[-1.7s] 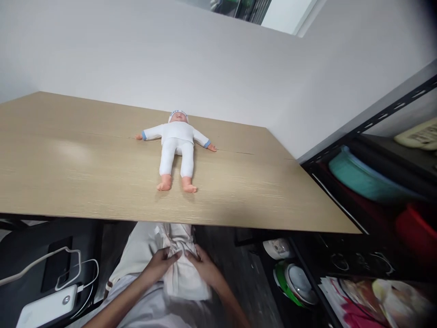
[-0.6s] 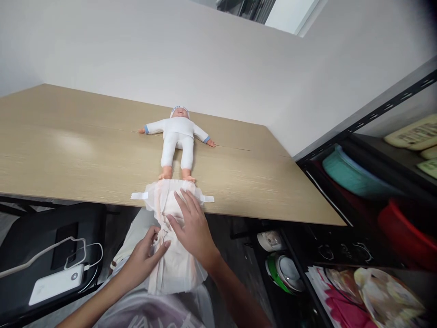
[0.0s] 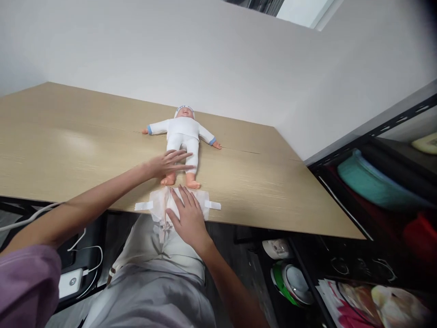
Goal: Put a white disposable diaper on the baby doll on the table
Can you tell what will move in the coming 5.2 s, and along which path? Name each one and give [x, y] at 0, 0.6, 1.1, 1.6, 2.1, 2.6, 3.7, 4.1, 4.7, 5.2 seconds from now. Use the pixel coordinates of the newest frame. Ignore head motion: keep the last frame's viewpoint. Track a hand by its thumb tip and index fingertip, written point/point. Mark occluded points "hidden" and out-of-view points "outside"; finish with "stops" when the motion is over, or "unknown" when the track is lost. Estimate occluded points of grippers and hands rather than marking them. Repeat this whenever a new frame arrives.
baby doll in white clothes: [183, 137] [184, 126] [188, 120] [180, 123] [182, 133] [181, 136] [181, 143] stops
white disposable diaper: [171, 219] [179, 215] [178, 186] [178, 163] [179, 160] [179, 160] [184, 143] [185, 138] [184, 152] [183, 157]
left hand: [165, 169]/[191, 168] [201, 152]/[206, 148] [198, 132]/[204, 124] [194, 139]/[198, 132] [165, 164]/[172, 160] [155, 166]/[167, 167] [172, 135]/[172, 136] [180, 121]/[176, 126] [178, 129]/[178, 126] [201, 151]/[200, 148]
right hand: [168, 209]/[171, 190] [168, 195]/[169, 178] unknown

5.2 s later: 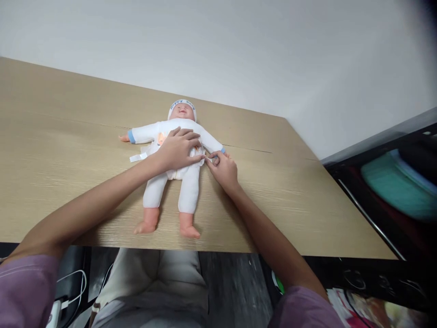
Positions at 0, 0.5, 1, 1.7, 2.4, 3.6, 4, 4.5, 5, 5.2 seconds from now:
white disposable diaper: [179, 162] [177, 160] [175, 157] [176, 154] [172, 156] [172, 154] [176, 157] stops
left hand: [204, 157]/[201, 150] [201, 160]/[199, 145] [197, 157]/[199, 137] [164, 127]/[163, 114] [142, 146]/[132, 153] [164, 132]/[156, 132] [174, 187]/[163, 184] [172, 172]/[160, 175] [169, 173]/[164, 173] [169, 173]/[161, 169]
right hand: [205, 158]/[209, 160] [202, 159]/[210, 166] [192, 139]/[197, 146] [198, 159]/[191, 141] [158, 142]/[159, 126] [178, 137]/[169, 125] [179, 193]/[177, 188] [178, 175]/[179, 174] [175, 178]/[177, 171] [177, 176]/[183, 169]

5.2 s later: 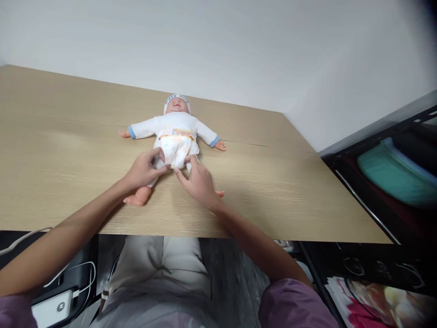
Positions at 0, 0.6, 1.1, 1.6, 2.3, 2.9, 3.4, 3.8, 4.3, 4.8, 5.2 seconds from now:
baby doll in white clothes: [176, 136] [176, 136] [176, 136] [176, 136] [176, 136] [178, 137] [209, 243] outside outside stops
white disposable diaper: [176, 149] [176, 151] [177, 151] [177, 151] [177, 151] [177, 151] [231, 279] outside outside [198, 321] [198, 324]
left hand: [170, 166]/[163, 163] [172, 164]/[164, 162] [172, 160]/[171, 154] [172, 157]/[170, 159] [155, 152]/[149, 146] [158, 132]/[151, 128] [149, 267]/[145, 237] outside outside/[180, 313] [192, 322]/[190, 316] outside
right hand: [177, 169]/[183, 162] [182, 165]/[189, 163] [182, 164]/[185, 166] [184, 160]/[188, 166] [203, 159]/[202, 155] [200, 137]/[202, 133] [227, 196]/[221, 178] [191, 278]/[182, 260] [200, 287]/[197, 285] [199, 279]/[200, 281] [202, 267]/[201, 266]

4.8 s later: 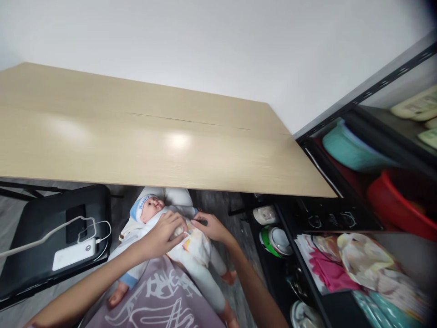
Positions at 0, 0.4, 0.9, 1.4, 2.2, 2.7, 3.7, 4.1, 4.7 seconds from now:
baby doll in white clothes: [176, 236] [176, 236] [172, 238] [174, 235] [159, 239] [162, 238] [164, 247] [165, 262] [187, 199]
white disposable diaper: [190, 244] [190, 243] [216, 263] [207, 257] hidden hidden [174, 190] stops
left hand: [185, 233]/[184, 233] [167, 285]/[163, 282] [206, 237]/[204, 228] [207, 235]/[208, 225] [183, 240]/[191, 223] [188, 251]/[197, 235] [129, 249]/[126, 241] [127, 266]/[122, 238] [154, 183]/[152, 172]
right hand: [192, 221]/[193, 226] [194, 214]/[193, 217] [208, 238]/[211, 258] [201, 264]/[200, 255] unknown

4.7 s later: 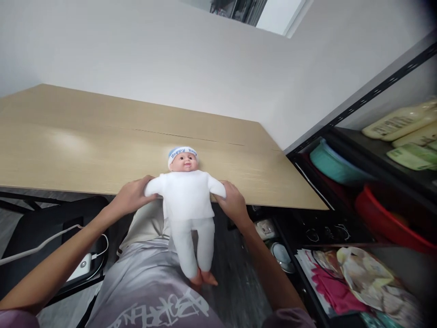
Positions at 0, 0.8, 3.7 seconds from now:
baby doll in white clothes: [188, 210] [181, 153] [179, 130]
white disposable diaper: [178, 199] [178, 199] [177, 209]
left hand: [157, 194]/[155, 184] [162, 145]/[155, 140] unknown
right hand: [216, 191]/[216, 185] [200, 149]/[204, 148] [191, 209]/[194, 204]

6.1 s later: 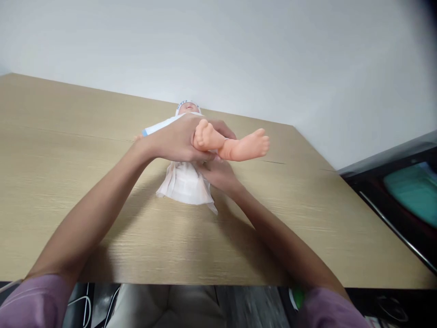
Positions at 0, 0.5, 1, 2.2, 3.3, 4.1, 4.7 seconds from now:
baby doll in white clothes: [204, 142] [204, 149] [196, 150] [200, 156] stops
white disposable diaper: [189, 192] [198, 191] [198, 191] [203, 183] [195, 165] [194, 175] [198, 176]

